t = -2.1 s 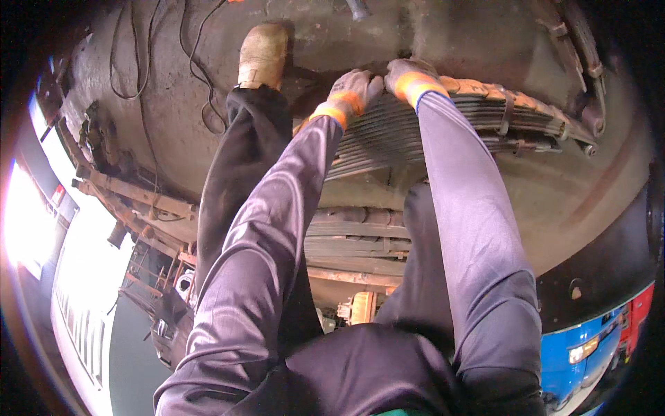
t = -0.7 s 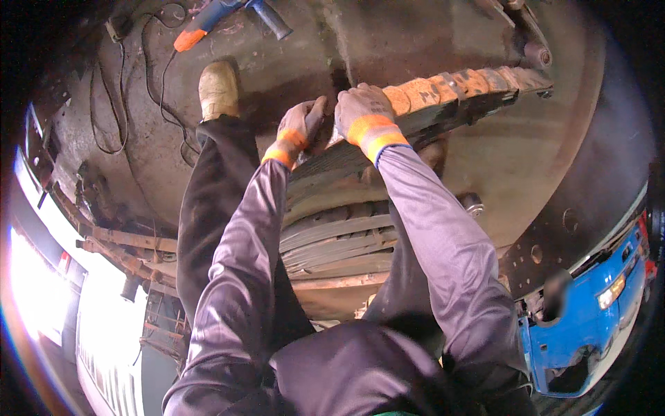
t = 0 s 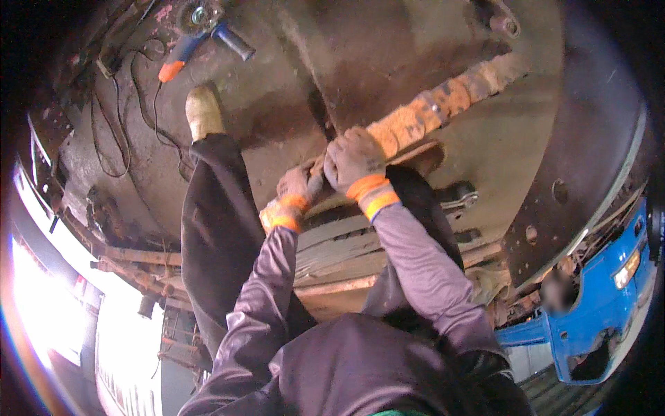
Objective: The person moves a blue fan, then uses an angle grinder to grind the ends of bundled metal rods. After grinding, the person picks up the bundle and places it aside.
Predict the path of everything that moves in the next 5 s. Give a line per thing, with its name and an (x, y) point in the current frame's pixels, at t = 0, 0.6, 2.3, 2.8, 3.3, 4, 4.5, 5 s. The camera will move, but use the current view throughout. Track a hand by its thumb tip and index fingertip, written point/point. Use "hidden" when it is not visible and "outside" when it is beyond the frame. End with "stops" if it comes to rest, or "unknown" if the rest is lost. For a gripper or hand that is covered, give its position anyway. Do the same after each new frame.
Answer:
rusty orange leaf spring bundle: (376, 144) (396, 161) (358, 172) stops
left hand: (321, 162)/(315, 162) (349, 199)/(343, 187) (120, 216)/(136, 187) (168, 269)/(170, 261) unknown
right hand: (329, 158)/(336, 156) (357, 195)/(361, 182) (469, 153)/(470, 132) (459, 370)/(465, 353) (323, 343)/(328, 328) (192, 350)/(191, 341) (227, 333)/(227, 326) (238, 321)/(236, 313)

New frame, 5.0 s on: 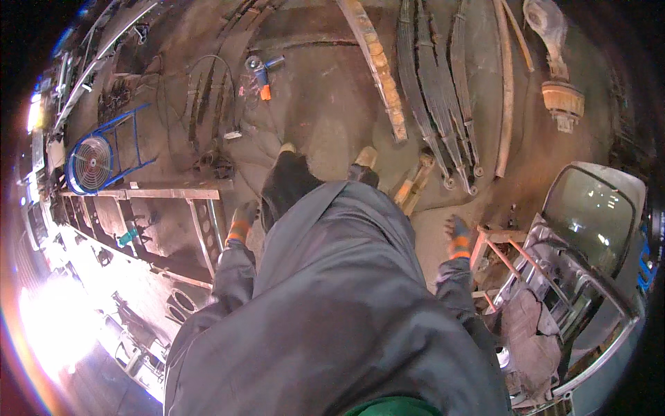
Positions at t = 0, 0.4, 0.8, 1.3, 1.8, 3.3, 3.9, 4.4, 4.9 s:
rusty orange leaf spring bundle: (372, 50) (372, 50) (372, 50) (386, 64) (373, 65) (363, 82) (374, 81) (376, 95) (383, 90)
left hand: (254, 199)/(256, 201) (268, 161)/(269, 163) (354, 101)/(352, 106) (367, 67)/(385, 65) (363, 75)/(379, 74) (360, 88)/(375, 88) (376, 96)/(383, 97) (318, 103)/(323, 105) (331, 118)/(329, 118)
right hand: (456, 217)/(451, 217) (424, 216)/(421, 216) (425, 161)/(427, 163) (397, 104)/(395, 102) (392, 116)/(395, 109) (380, 125)/(378, 125) (389, 131)/(382, 129) (395, 136)/(394, 132) (422, 144)/(425, 139)

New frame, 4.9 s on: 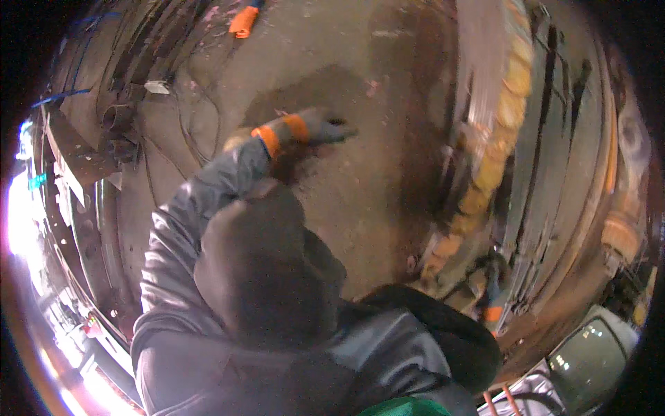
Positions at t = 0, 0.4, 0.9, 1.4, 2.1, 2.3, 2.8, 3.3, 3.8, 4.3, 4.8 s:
rusty orange leaf spring bundle: (494, 130) (494, 130) (502, 54) (495, 45) (489, 82) stops
blue and orange angle grinder: (250, 10) (250, 10) (255, 3) (255, 2) outside outside outside outside outside (600, 94) (572, 73)
left hand: (350, 129)/(343, 127) (278, 38)/(268, 20) (259, 32)/(239, 15) (261, 29)/(238, 12) (249, 12)/(247, 19) (259, 1)/(262, 9) outside outside outside (403, 65)/(499, 81) (454, 61)/(517, 58)
right hand: (493, 263)/(498, 254) (507, 144)/(534, 123) (486, 113)/(535, 112) (484, 111)/(534, 115) (314, 7)/outside (289, 3)/outside outside outside outside (563, 74)/(553, 71) (472, 9)/(473, 10)

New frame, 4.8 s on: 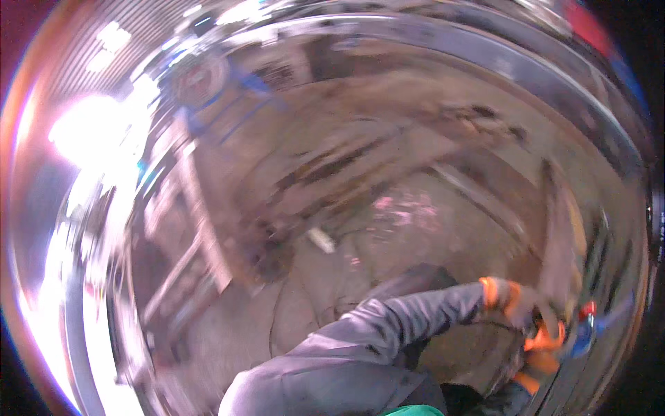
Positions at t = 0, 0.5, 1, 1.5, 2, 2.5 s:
blue and orange angle grinder: (572, 335) (552, 267) (567, 304) (573, 324) (584, 302) (582, 314)
left hand: (526, 339)/(549, 337) (504, 295)/(525, 287) (507, 324)/(526, 320) (537, 309)/(563, 299) (584, 248)/(589, 240) (568, 268)/(569, 264)
right hand: (547, 294)/(547, 290) (520, 265)/(522, 260) (524, 305)/(528, 303) (559, 310)/(558, 314) (563, 300)/(568, 306) (563, 321)/(571, 319)

